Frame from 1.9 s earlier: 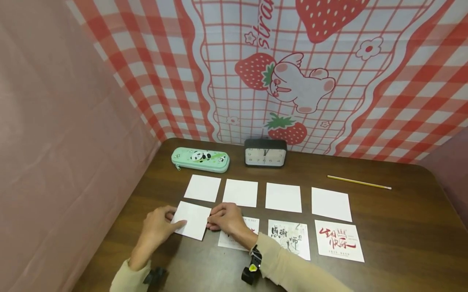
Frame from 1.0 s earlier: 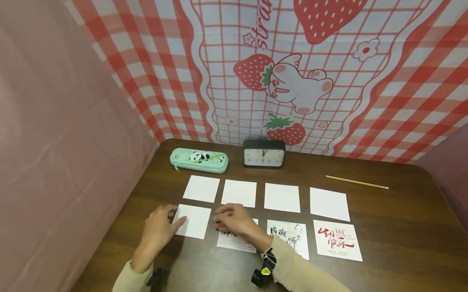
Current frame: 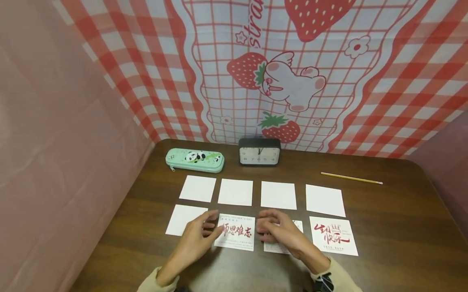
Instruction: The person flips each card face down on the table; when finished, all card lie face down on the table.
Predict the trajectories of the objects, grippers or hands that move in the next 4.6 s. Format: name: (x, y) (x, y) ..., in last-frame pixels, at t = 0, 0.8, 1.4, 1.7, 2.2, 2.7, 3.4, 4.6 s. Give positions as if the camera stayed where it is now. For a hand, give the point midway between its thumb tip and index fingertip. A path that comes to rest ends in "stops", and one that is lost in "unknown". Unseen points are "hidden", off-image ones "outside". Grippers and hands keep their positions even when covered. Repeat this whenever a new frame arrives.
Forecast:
white card with a row of red calligraphy: (235, 232) (235, 232) (235, 231) (235, 230) (235, 230) (233, 228) (238, 224) (236, 223)
left hand: (221, 219) (222, 221) (223, 222) (224, 223) (226, 225) (236, 232) (238, 226) (219, 216)
right hand: (259, 218) (258, 226) (258, 228) (255, 229) (257, 226) (252, 221) (243, 221) (255, 216)

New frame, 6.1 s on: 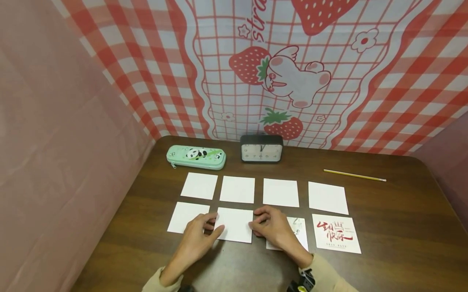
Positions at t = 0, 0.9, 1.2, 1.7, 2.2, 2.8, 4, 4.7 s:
white card with black calligraphy: (286, 234) (286, 234) (286, 234) (288, 234) (288, 234) (287, 232) (289, 230) (286, 224)
left hand: (222, 222) (249, 223) (264, 225) (271, 226) (275, 227) (275, 227) (288, 233) (277, 221)
right hand: (251, 219) (280, 218) (295, 220) (307, 228) (305, 231) (304, 228) (291, 224) (293, 223)

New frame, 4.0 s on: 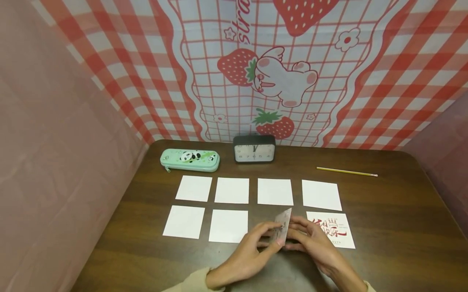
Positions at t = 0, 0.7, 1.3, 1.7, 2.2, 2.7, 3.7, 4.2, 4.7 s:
left hand: (281, 231) (270, 219) (258, 219) (259, 223) (262, 229) (263, 228) (314, 225) (318, 224) (320, 226)
right hand: (285, 222) (286, 222) (292, 222) (294, 225) (293, 228) (297, 226) (339, 221) (344, 222) (344, 221)

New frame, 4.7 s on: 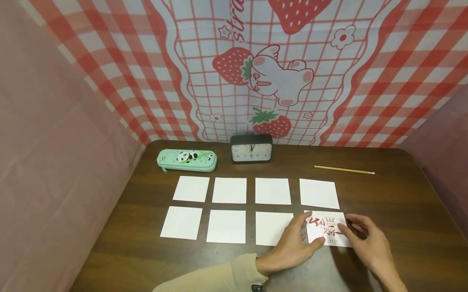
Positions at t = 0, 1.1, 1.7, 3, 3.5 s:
left hand: (318, 225) (327, 229) (329, 224) (308, 223) (307, 224)
right hand: (342, 220) (347, 217) (331, 225) (342, 223) (341, 225)

